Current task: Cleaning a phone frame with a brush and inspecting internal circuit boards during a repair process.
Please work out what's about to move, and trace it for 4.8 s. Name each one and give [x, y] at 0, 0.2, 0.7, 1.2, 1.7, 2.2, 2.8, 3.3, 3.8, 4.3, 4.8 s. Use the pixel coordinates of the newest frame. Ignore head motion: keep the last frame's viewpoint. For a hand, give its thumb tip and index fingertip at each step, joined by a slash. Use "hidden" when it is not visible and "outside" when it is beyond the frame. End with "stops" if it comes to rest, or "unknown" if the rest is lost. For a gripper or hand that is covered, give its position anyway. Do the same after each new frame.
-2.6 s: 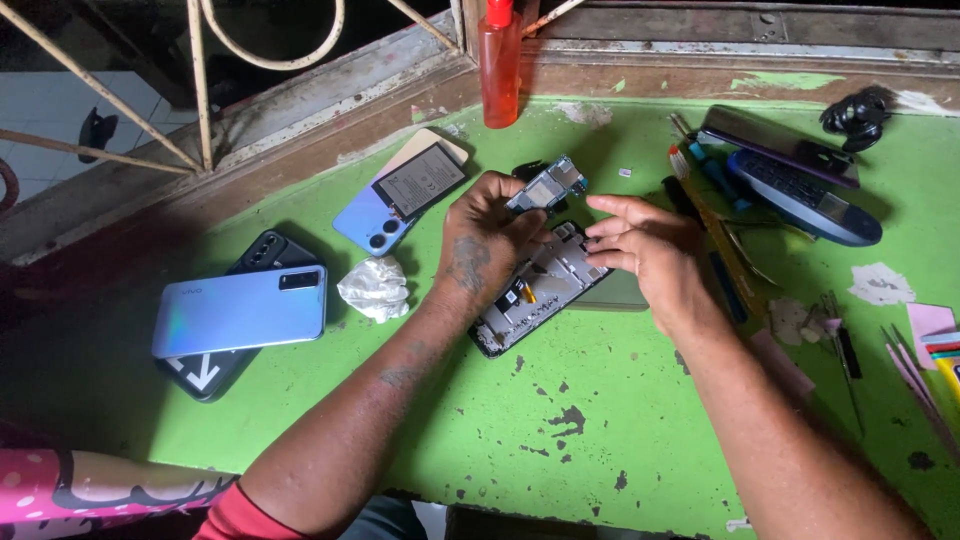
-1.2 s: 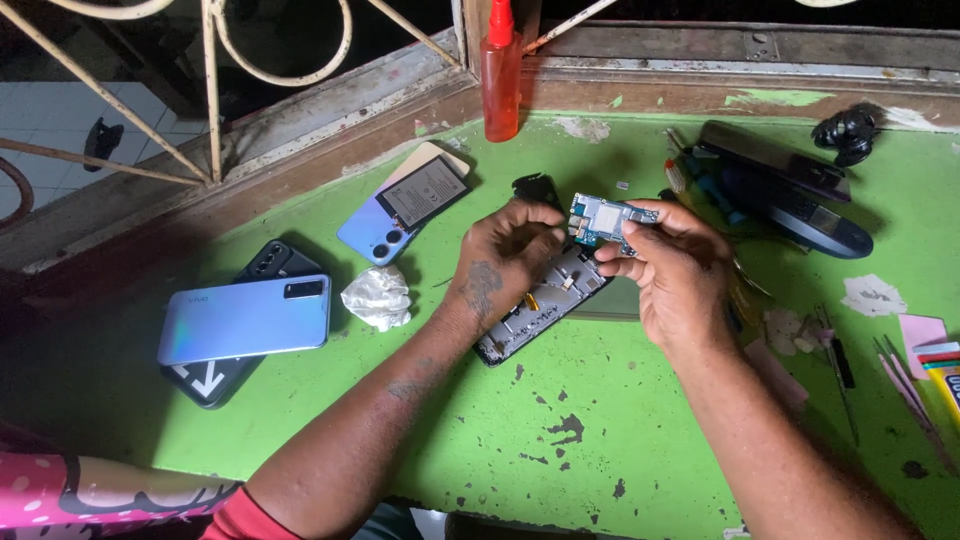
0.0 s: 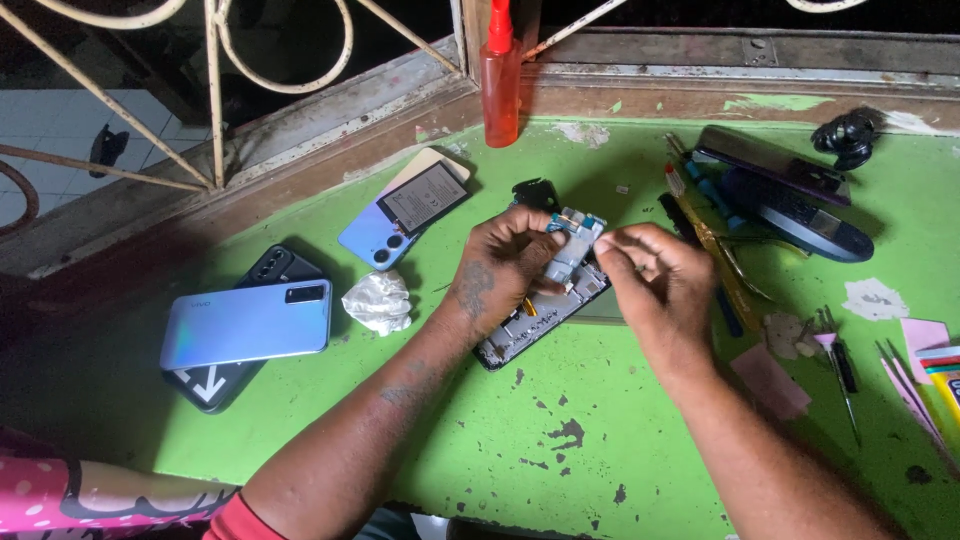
phone circuit board: [571, 247] [579, 262] [574, 274] [570, 280] [566, 274] [562, 269] [562, 239] [582, 246] [585, 236] [607, 212] [583, 231]
left hand: [567, 237]/[565, 235] [579, 252]/[578, 244] [580, 258]/[584, 248] [568, 255]/[573, 252] [560, 259]/[567, 264] [554, 248]/[565, 248] [553, 218]/[551, 220] [566, 233]/[567, 229] [562, 229]/[561, 210] [570, 239]/[564, 225] [565, 225]/[559, 228]
right hand: [596, 245]/[594, 245] [610, 239]/[616, 203] [592, 241]/[580, 229] [587, 241]/[570, 240] [585, 260]/[550, 247] [616, 244]/[590, 223] [590, 239]/[586, 235] [606, 233]/[603, 240] [597, 237]/[599, 243] [622, 217]/[615, 235] [588, 255]/[581, 261]

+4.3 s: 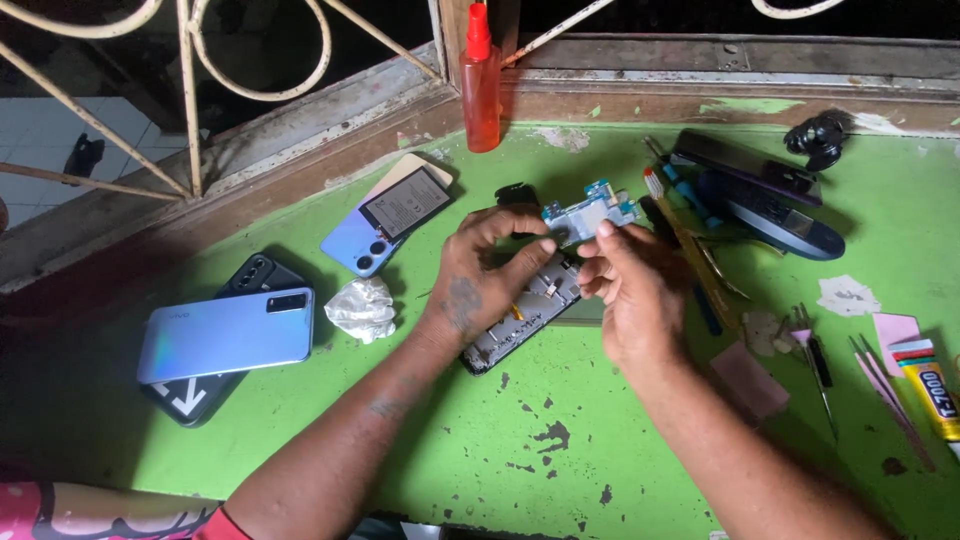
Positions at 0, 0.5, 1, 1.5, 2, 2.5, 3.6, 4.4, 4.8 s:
phone circuit board: [586, 216] [563, 235] [572, 229] [565, 226] [565, 225] [533, 220] [532, 281] stops
left hand: [550, 243]/[545, 229] [546, 230]/[539, 233] [554, 238]/[547, 240] [527, 225]/[538, 239] [538, 229]/[543, 222] [524, 212]/[519, 217] [528, 255]/[530, 243] [501, 200]/[485, 175] [498, 126]/[462, 71]
right hand: [601, 221]/[595, 239] [569, 259]/[563, 264] [576, 245]/[572, 262] [583, 244]/[563, 256] [584, 246]/[563, 259] [626, 220]/[619, 214] [604, 258]/[596, 241] [558, 212]/[548, 190] [500, 119]/[517, 80]

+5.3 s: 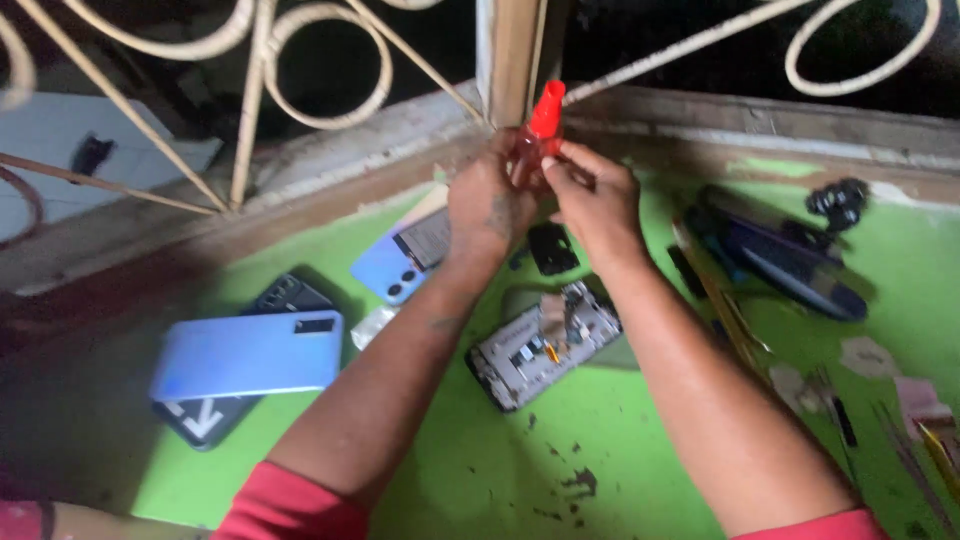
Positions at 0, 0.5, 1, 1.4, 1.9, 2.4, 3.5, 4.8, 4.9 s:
red spray bottle: [537, 138] [549, 233] [541, 234] [546, 225] [535, 237] [528, 245] [389, 323] [388, 321] [382, 319]
orange toothbrush: [720, 297] [720, 297] [718, 298] [760, 254] [652, 276] [620, 297] [598, 333] [604, 345] [603, 347]
left hand: [541, 174]/[527, 157] [542, 259]/[545, 220] [545, 257]/[537, 227] [551, 255]/[538, 213] [520, 262]/[532, 229] [539, 259]/[533, 244] [543, 257]/[520, 277] [537, 279]/[520, 297] [542, 277]/[522, 298]
right hand: [541, 160]/[553, 143] [721, 301]/[716, 278] [720, 314]/[716, 300] [750, 284]/[761, 272] [651, 305]/[646, 265] [619, 323]/[606, 291] [595, 354]/[578, 323] [589, 354]/[566, 326] [586, 355]/[560, 330]

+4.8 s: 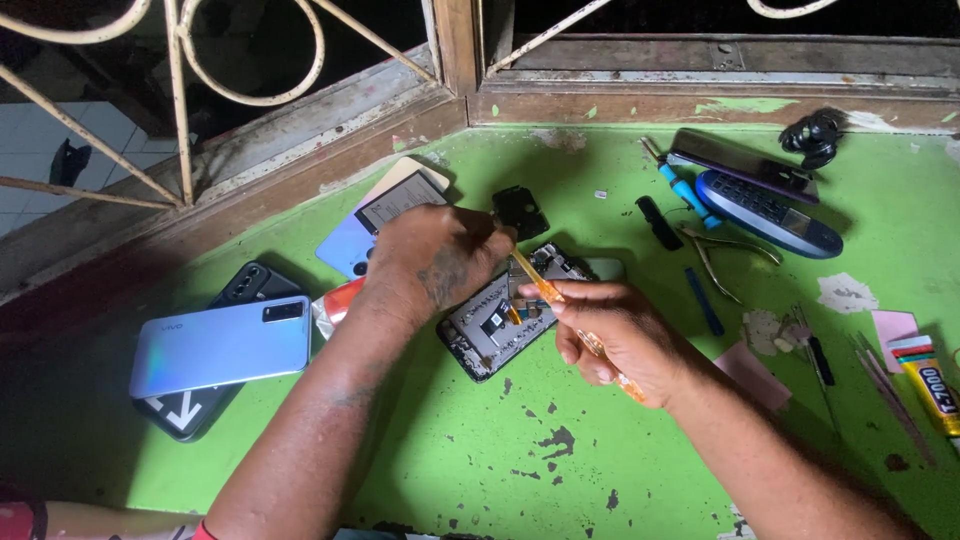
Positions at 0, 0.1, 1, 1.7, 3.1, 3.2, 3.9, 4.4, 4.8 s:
red spray bottle: [345, 297] [337, 295] [326, 294] [327, 296] [338, 302] [339, 302] [463, 105] [472, 92] [469, 96]
orange toothbrush: [555, 300] [554, 303] [548, 308] [556, 305] [561, 304] [562, 304] [620, 249] stops
left hand: [497, 239]/[484, 259] [500, 236]/[485, 260] [489, 240]/[480, 257] [491, 231]/[480, 251] [507, 232]/[487, 251] [505, 233]/[487, 249] [460, 39]/[459, 18] [483, 57]/[476, 44] [486, 67]/[446, 23]
right hand: [556, 310]/[535, 284] [552, 312]/[529, 289] [542, 316]/[533, 291] [556, 313]/[530, 293] [560, 311]/[536, 288] [560, 308]/[536, 285] [617, 248]/[593, 227] stops

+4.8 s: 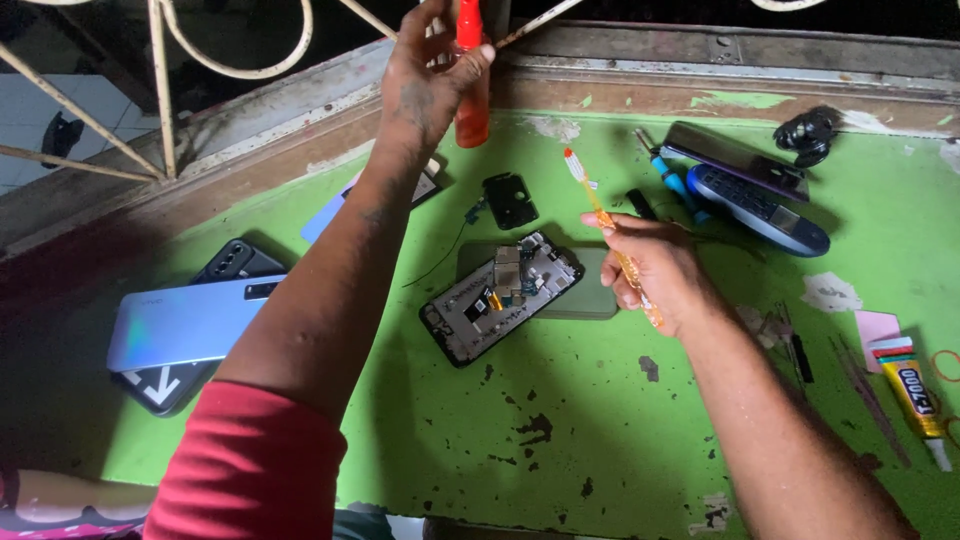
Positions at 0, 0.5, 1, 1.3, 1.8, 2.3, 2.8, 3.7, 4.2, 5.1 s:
phone circuit board: [516, 272] [516, 272] [517, 284] [517, 284] [516, 282] [497, 270] [477, 227] [494, 229] [492, 235] [488, 242]
orange toothbrush: [612, 237] [591, 270] [591, 287] [589, 291] [588, 293] [588, 289] [576, 269] [581, 261] stops
left hand: [489, 52]/[451, 5] [505, 278]/[498, 242] [505, 294]/[501, 247] [516, 314]/[500, 237] [514, 312]/[497, 241] [495, 279]/[494, 246] [469, 223]/[456, 202] [466, 214]/[480, 219] [477, 222]/[479, 217] [482, 220]/[503, 200]
right hand: [608, 238]/[586, 218] [593, 284]/[577, 258] [600, 306]/[578, 279] [596, 309]/[576, 281] [594, 313]/[577, 282] [599, 313]/[572, 282] [589, 296]/[566, 258] [592, 279]/[578, 250] [593, 278]/[585, 253] [597, 278]/[590, 254]

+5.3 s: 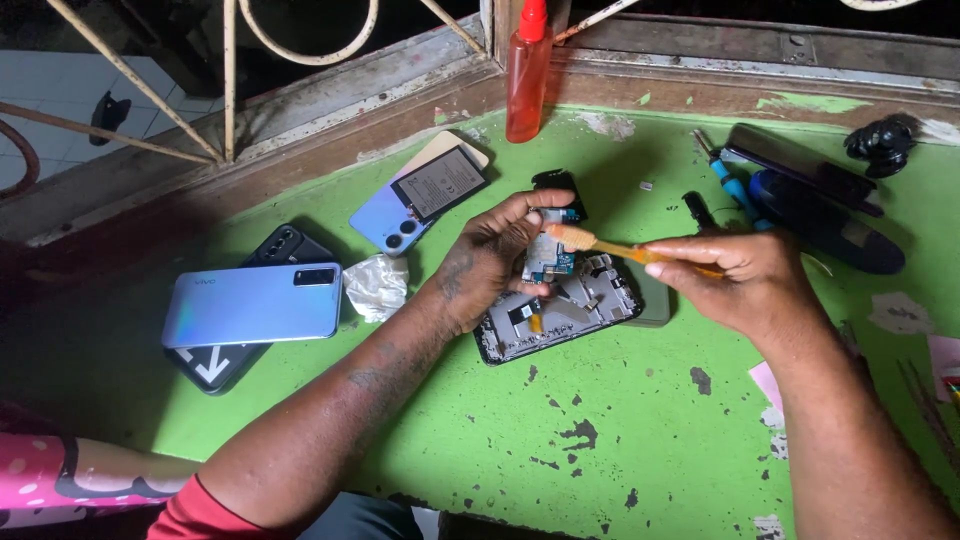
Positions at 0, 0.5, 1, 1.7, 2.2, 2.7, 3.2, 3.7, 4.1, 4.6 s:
orange toothbrush: [638, 255] [632, 259] [631, 258] [634, 257] [638, 245] [632, 245] [621, 271] [618, 273] [609, 289] [627, 267]
left hand: [536, 217]/[567, 199] [540, 220]/[570, 197] [538, 220]/[567, 198] [531, 211]/[571, 213] [516, 195]/[581, 223] [516, 196]/[581, 221] [509, 190]/[569, 212] [506, 189]/[563, 204] [512, 193]/[564, 205] [520, 204]/[556, 193]
right hand: [653, 277]/[650, 247] [646, 277]/[640, 251] [646, 275]/[638, 250] [652, 276]/[644, 246] [652, 269]/[650, 239] [645, 267]/[644, 238] [637, 289]/[631, 271] [635, 289]/[628, 266] [629, 302]/[625, 284] [640, 281]/[638, 258]

